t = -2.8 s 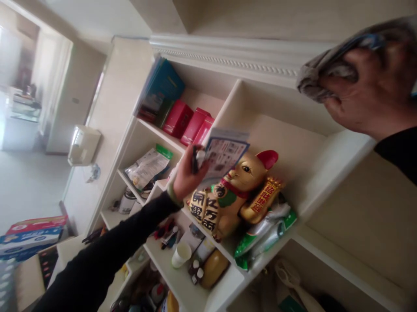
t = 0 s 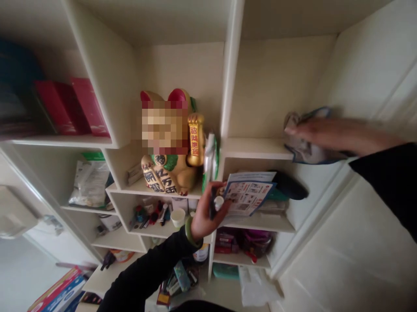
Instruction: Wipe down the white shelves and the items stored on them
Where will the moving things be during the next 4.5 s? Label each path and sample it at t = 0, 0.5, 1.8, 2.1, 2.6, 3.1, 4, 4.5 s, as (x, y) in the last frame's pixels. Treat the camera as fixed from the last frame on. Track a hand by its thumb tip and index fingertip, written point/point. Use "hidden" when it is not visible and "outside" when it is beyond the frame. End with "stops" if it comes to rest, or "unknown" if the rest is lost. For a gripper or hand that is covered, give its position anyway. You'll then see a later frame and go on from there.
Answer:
grey cleaning cloth with blue trim: (311, 143) (272, 138) (249, 138) stops
light blue printed paper envelope: (248, 194) (221, 197) (268, 239) (255, 229) (346, 160) (275, 118) (266, 126) (266, 127)
black-handled scissors bunched with small items: (216, 201) (190, 205) hidden (216, 206) (223, 218) (192, 232) (200, 225) (201, 224)
left hand: (228, 202)/(223, 187) (209, 198)/(201, 188) unknown
right hand: (286, 119)/(296, 131) (244, 136)/(247, 137) (274, 223)/(270, 228) (274, 228)/(274, 212) (324, 174)/(324, 156) (279, 109)/(279, 110) (275, 125)/(279, 117) (278, 133)/(284, 127)

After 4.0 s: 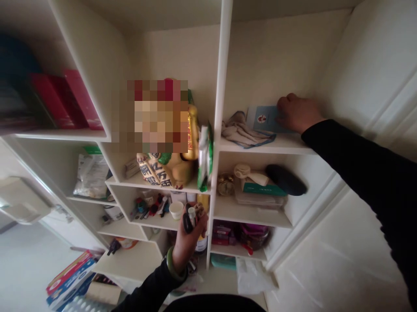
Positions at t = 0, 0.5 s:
right hand: (276, 117)/(280, 108) (278, 125)/(285, 120)

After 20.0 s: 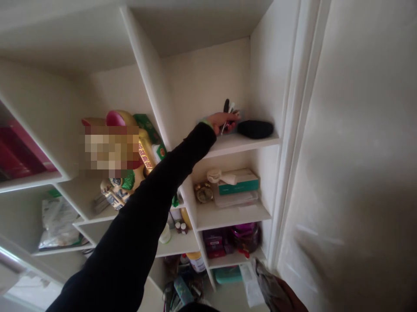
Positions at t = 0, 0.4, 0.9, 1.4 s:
grey cleaning cloth with blue trim: hidden hidden (256, 295) (268, 306)
black-handled scissors bunched with small items: (228, 113) (231, 112) (237, 113) (250, 169)
left hand: (241, 119)/(236, 117) (241, 121)/(235, 120) (236, 121)/(234, 120) (248, 186)/(242, 173)

